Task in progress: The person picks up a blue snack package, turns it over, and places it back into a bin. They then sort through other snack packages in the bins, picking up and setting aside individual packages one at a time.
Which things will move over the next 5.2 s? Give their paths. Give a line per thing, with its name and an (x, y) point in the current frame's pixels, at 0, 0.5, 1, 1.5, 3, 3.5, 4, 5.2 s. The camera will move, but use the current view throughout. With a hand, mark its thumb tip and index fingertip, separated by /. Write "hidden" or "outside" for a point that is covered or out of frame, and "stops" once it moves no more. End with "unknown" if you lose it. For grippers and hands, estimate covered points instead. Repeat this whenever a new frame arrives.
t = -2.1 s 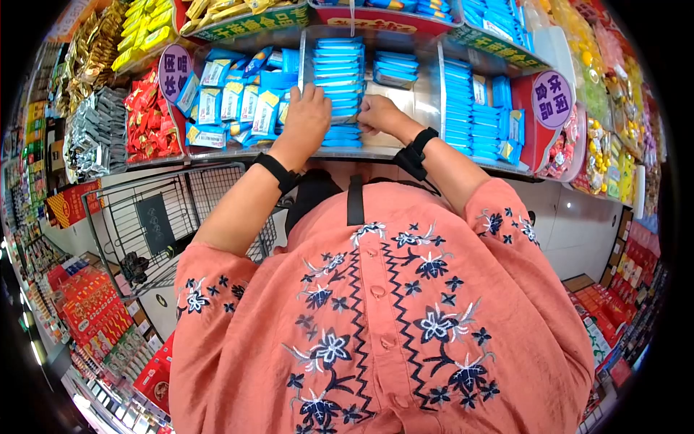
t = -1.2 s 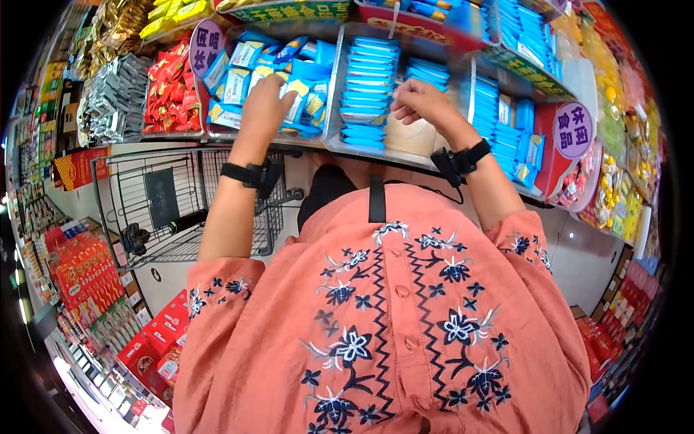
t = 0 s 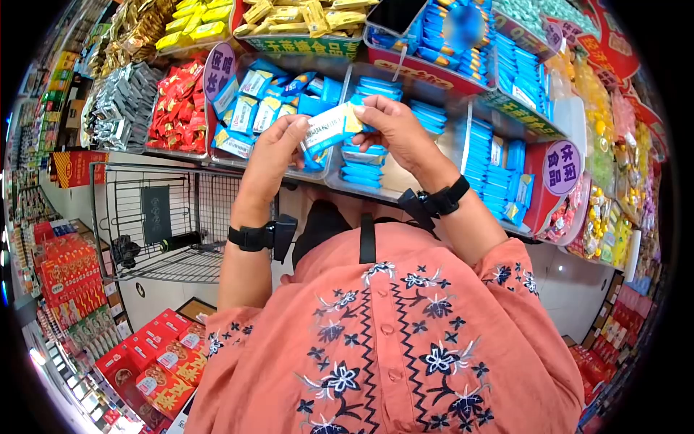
blue and white snack packet: (331, 128) (336, 125) (341, 126) (344, 129) (365, 162) (366, 162) (362, 157) (362, 157)
blue and white snack packet: (275, 150) (275, 150) (275, 150) (275, 150) (275, 150) (275, 150) hidden (345, 115)
left hand: (304, 120)/(312, 127) (299, 117)/(308, 123) (305, 116)/(315, 122) (315, 117)/(319, 123) (348, 156)/(351, 150) (351, 155)/(351, 145) (292, 162)/(288, 149) (339, 128)/(336, 126)
right hand: (360, 107)/(356, 112) (372, 109)/(370, 115) (378, 111)/(374, 115) (381, 116)/(379, 121) (381, 165)/(387, 164) (382, 162)/(391, 162) (388, 144)/(391, 147) (360, 131)/(355, 130)

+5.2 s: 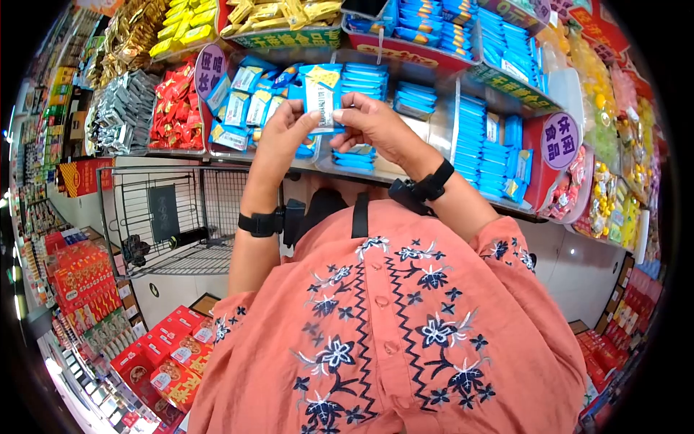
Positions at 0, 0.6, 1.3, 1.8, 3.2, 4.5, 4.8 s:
blue and white snack packet: (322, 99) (322, 101) (359, 150) (359, 152) (352, 147) stops
blue and white snack packet: (229, 138) (229, 138) (229, 138) (229, 138) (232, 140) (294, 119) (305, 90)
left hand: (315, 110)/(315, 110) (318, 115)/(319, 111) (344, 153)/(346, 143) (339, 145)/(343, 137) (221, 135)/(213, 119) (263, 105)/(266, 105) (288, 104)/(296, 102)
right hand: (336, 112)/(334, 112) (335, 119)/(337, 117) (377, 145)/(377, 143) (374, 149)/(374, 146) (353, 123)/(352, 126) (301, 118)/(301, 114) (332, 86)/(319, 96)

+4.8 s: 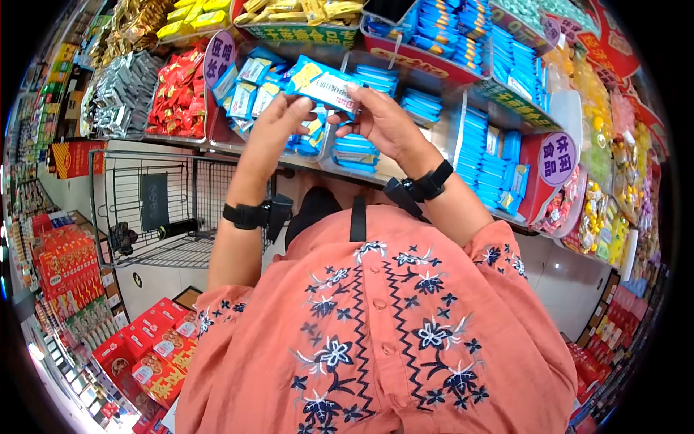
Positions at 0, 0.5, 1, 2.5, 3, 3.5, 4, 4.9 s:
blue and white snack packet: (324, 87) (331, 110) (341, 113) (359, 161) stops
left hand: (306, 98)/(312, 98) (317, 114)/(317, 108) (324, 113)/(324, 110) (344, 152)/(347, 148) (344, 151)/(346, 146) (247, 109)/(233, 105) (242, 106)/(225, 111) (230, 110)/(227, 108)
right hand: (352, 85)/(336, 94) (352, 98)/(344, 94) (364, 102)/(357, 99) (380, 157)/(379, 154) (378, 153)/(380, 154) (382, 136)/(383, 141) (386, 138)/(384, 141) (316, 109)/(320, 108)

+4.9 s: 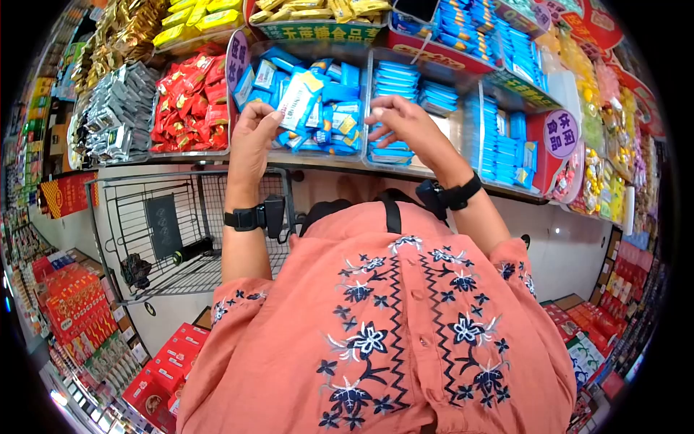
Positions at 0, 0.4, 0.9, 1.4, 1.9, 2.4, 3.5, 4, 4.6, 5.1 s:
blue and white snack packet: (298, 101) (350, 104) (368, 105) (391, 130) (401, 159) (398, 158) (398, 161) (395, 162) (395, 161) (391, 159)
left hand: (277, 113)/(271, 111) (322, 103)/(319, 98) (340, 95)/(340, 90) (386, 131)/(382, 118) (395, 161)/(398, 150) (390, 156)/(393, 148) (389, 158)/(394, 151) (388, 157)/(391, 154) (400, 158)/(406, 143) (402, 169)/(401, 147)
right hand: (379, 109)/(372, 107) (380, 88)/(371, 91) (398, 98)/(390, 96) (410, 127)/(409, 118) (420, 159)/(419, 155) (415, 163)/(414, 158) (420, 152)/(420, 150) (420, 143)/(416, 138) stops

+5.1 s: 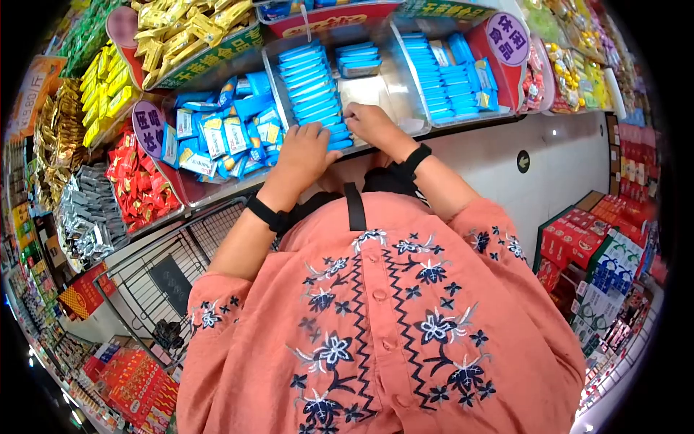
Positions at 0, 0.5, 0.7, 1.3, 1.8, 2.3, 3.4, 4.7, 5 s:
blue and white snack packet: (214, 136) (214, 136) (214, 136) (210, 133) (183, 138) (181, 178) (181, 160) (207, 127) (251, 108)
left hand: (337, 154)/(328, 132) (271, 131)/(261, 117) (216, 144)/(202, 141) (220, 140)/(202, 142) (191, 150)/(183, 139) (182, 186)/(161, 175) (181, 172)/(185, 156) (191, 147)/(198, 132) (202, 132)/(199, 126)
right hand: (347, 119)/(347, 117) (354, 108)/(352, 103) (342, 104)/(339, 103) (316, 114)/(315, 113) (229, 112)/(232, 121) (178, 156)/(181, 130) (194, 156)/(203, 152) (218, 121)/(229, 125) (257, 101)/(265, 105)

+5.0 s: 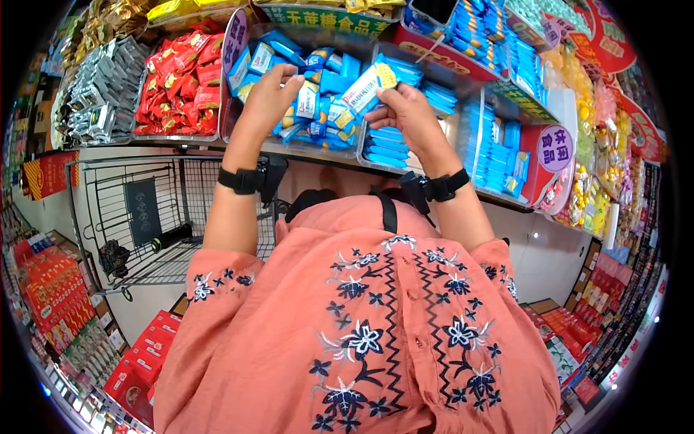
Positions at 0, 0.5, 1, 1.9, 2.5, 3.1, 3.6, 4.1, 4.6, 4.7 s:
blue and white snack packet: (368, 89) (366, 118) (351, 117) (349, 109) (351, 111) (351, 113) (350, 111) (351, 108) (370, 106) (374, 108)
blue and white snack packet: (307, 100) (310, 99) (302, 98) (306, 87) (309, 91) (284, 85) (273, 80) (280, 79) (348, 86) (355, 91)
left hand: (304, 78)/(296, 70) (316, 105)/(297, 88) (302, 102)/(286, 95) (290, 88)/(294, 87) (295, 90)/(299, 89) (271, 86)/(295, 85) (271, 90)/(294, 84) (276, 89)/(300, 84) (326, 77)/(337, 85) (337, 81)/(343, 88)
right hand: (380, 87)/(377, 95) (374, 112)/(376, 120) (360, 111)/(362, 118) (363, 103)/(362, 109) (364, 107)/(367, 114) (365, 109)/(369, 116) (365, 107)/(367, 114) (369, 103)/(365, 110) (388, 102)/(382, 108) (392, 103)/(385, 108)

